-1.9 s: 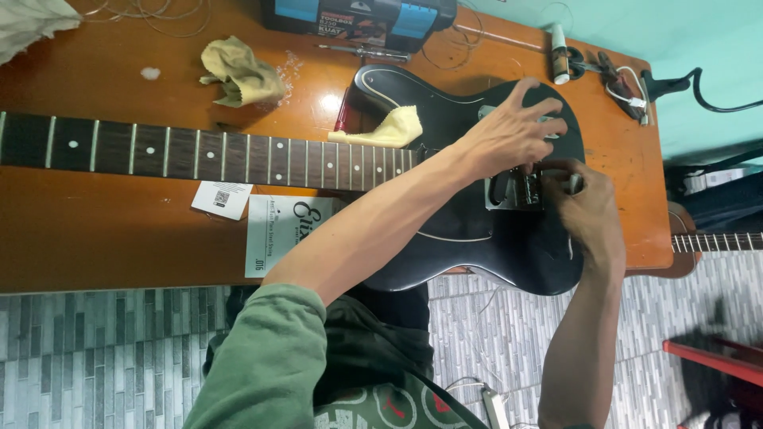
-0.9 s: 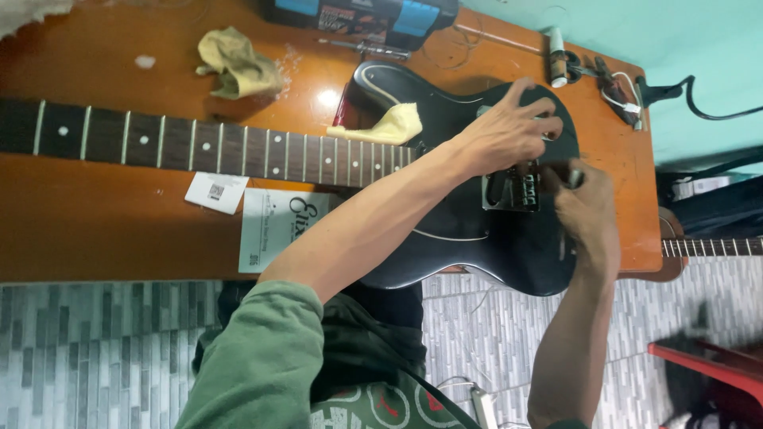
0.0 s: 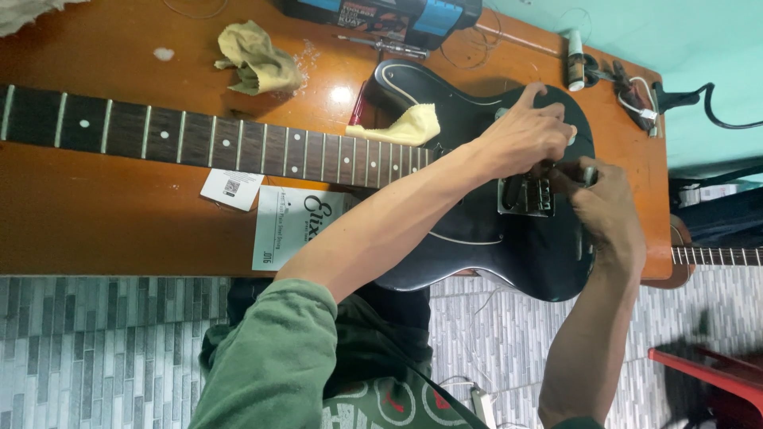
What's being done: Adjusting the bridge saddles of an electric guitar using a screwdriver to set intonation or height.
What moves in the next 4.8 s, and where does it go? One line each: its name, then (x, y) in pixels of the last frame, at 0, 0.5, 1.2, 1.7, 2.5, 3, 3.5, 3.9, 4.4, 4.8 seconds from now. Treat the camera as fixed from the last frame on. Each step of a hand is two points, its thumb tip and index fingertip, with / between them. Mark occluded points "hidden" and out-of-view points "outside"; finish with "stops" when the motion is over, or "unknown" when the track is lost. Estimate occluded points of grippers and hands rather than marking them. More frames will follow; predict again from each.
small metal screwdriver: (588, 174) (591, 190) (575, 186) (560, 196) (590, 193) (589, 188) (600, 194) (559, 206) hidden hidden
left hand: (530, 140)/(532, 155) (536, 154)/(557, 132) (529, 125)/(529, 152) (524, 127)/(526, 152) (528, 143)/(526, 152) (532, 134)/(527, 152) (529, 153)/(526, 157) (532, 172)/(537, 164) (528, 170)/(536, 166) (524, 169)/(541, 168)
right hand: (541, 170)/(555, 188) (561, 190)/(555, 194) (542, 183)/(550, 186) (549, 177)/(561, 192) (547, 184)/(570, 167) (540, 176)/(574, 159) (559, 182)/(581, 166) (531, 191)/(561, 197) (532, 188)/(552, 191) (535, 185)/(551, 181)

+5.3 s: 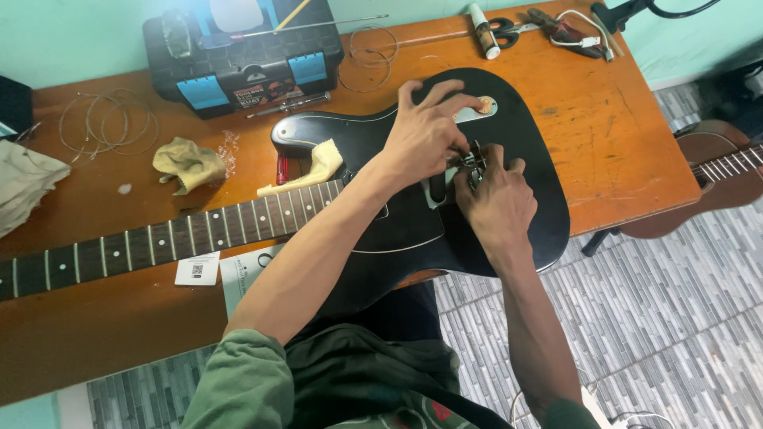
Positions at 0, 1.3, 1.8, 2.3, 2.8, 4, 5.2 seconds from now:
small metal screwdriver: hidden (513, 204) (497, 204) (490, 198) (492, 198) (556, 236) (496, 210)
left hand: (451, 149)/(461, 156) (453, 155)/(458, 152) (450, 148)/(469, 156) (440, 151)/(464, 159) (438, 129)/(458, 136) (442, 176)/(477, 158) (422, 182)/(427, 194)
right hand: (464, 176)/(481, 161) (484, 191)/(502, 179) (479, 193)/(484, 156) (478, 196)/(470, 152) (488, 189)/(472, 158) (547, 229)/(536, 191) (514, 208)/(476, 158)

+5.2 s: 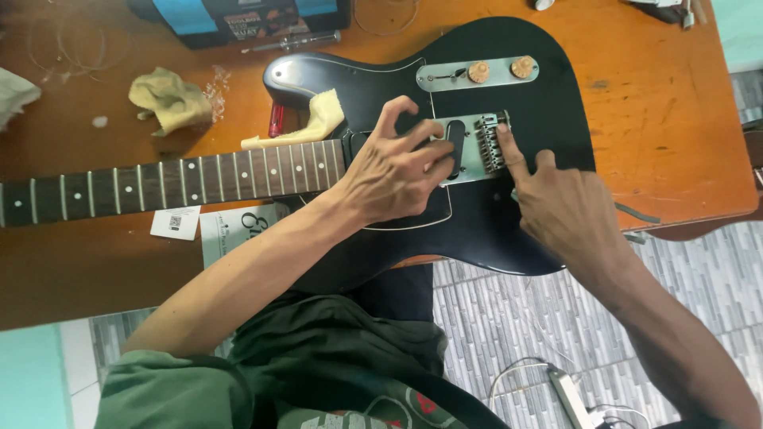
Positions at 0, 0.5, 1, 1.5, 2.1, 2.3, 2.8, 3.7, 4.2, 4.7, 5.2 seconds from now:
small metal screwdriver: (516, 195) (522, 197) (528, 198) (547, 183) (532, 190) (530, 187) (507, 153) (508, 141) (510, 119) (498, 122) (521, 136)
left hand: (436, 154)/(439, 168) (456, 188)/(448, 193) (466, 187)/(451, 193) (465, 178)/(464, 181) (496, 111)/(529, 94) (493, 100)/(535, 94) (485, 121)/(485, 126) (475, 119)/(481, 125) (458, 116)/(477, 115) (458, 119)/(472, 118) (485, 131)/(482, 123)
right hand: (538, 196)/(505, 131) (522, 205)/(496, 137) (533, 193)/(507, 130) (563, 188)/(499, 130) (549, 190)/(509, 136) (544, 191)/(507, 134) (484, 145)/(521, 139) (499, 141)/(506, 135) (491, 127)/(504, 129) (505, 138)/(513, 134) (492, 137)/(505, 124)

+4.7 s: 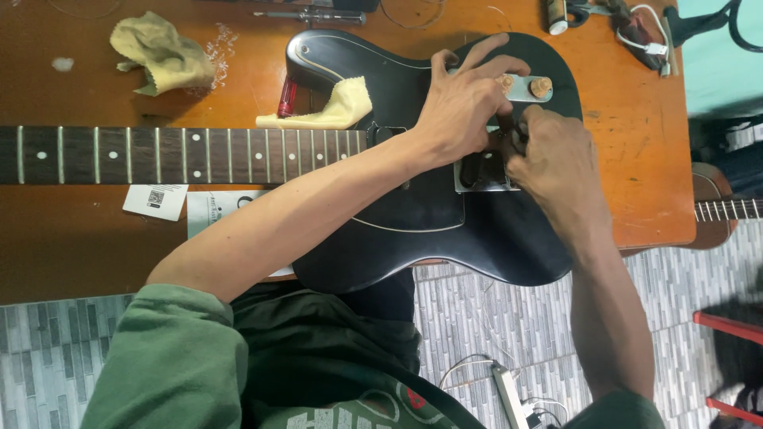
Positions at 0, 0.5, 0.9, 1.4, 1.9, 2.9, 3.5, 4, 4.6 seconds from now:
small metal screwdriver: (519, 137) (540, 155) (518, 142) (547, 172) (533, 189) (509, 219) (513, 241) (518, 244) (525, 232)
left hand: (476, 128)/(491, 129) (500, 143)/(501, 136) (486, 134)/(498, 133) (500, 128)/(500, 138) (495, 121)/(495, 143) (489, 133)/(496, 159) (494, 128)/(512, 142) (501, 125)/(522, 139) (506, 171)/(508, 156)
right hand: (524, 154)/(531, 151) (512, 152)/(525, 140) (513, 148)/(530, 153) (527, 160)/(538, 160) (499, 179)/(507, 149) (504, 206)/(512, 160) (507, 237)/(512, 180) (508, 238)/(515, 183) (517, 224)/(518, 179)

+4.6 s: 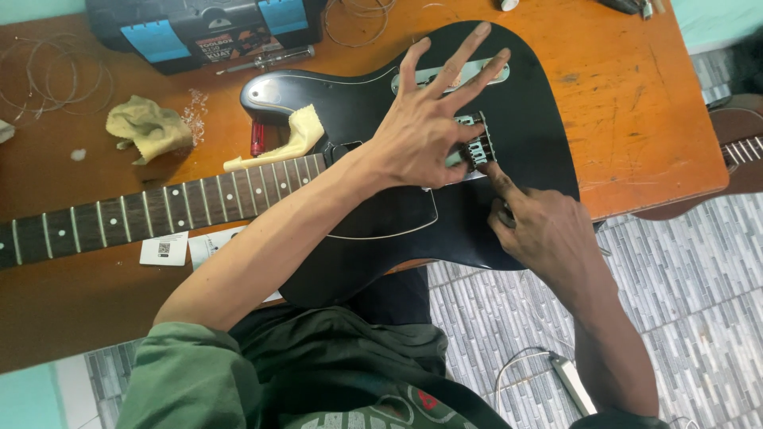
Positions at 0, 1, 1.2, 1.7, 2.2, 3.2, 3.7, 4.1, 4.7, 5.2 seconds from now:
small metal screwdriver: (505, 214) (496, 183) (501, 183) (501, 183) (483, 168) (507, 209) (508, 211) (513, 212) (568, 235) (579, 245)
left hand: (469, 159)/(468, 144) (457, 156)/(481, 149) (455, 156)/(482, 152) (455, 158)/(476, 150) (464, 143)/(484, 145) (438, 124)/(480, 109) (428, 129)/(468, 107) (442, 126)/(472, 125) (455, 155)/(476, 142) (517, 188)/(488, 124)
right hand: (496, 209)/(487, 164) (465, 178)/(503, 176) (474, 172)/(503, 172) (487, 175)/(503, 163) (468, 166)/(497, 173) (505, 201)/(481, 163) (506, 199)/(476, 167) (508, 202)/(486, 164) (556, 208)/(542, 182) (565, 220)/(556, 191)

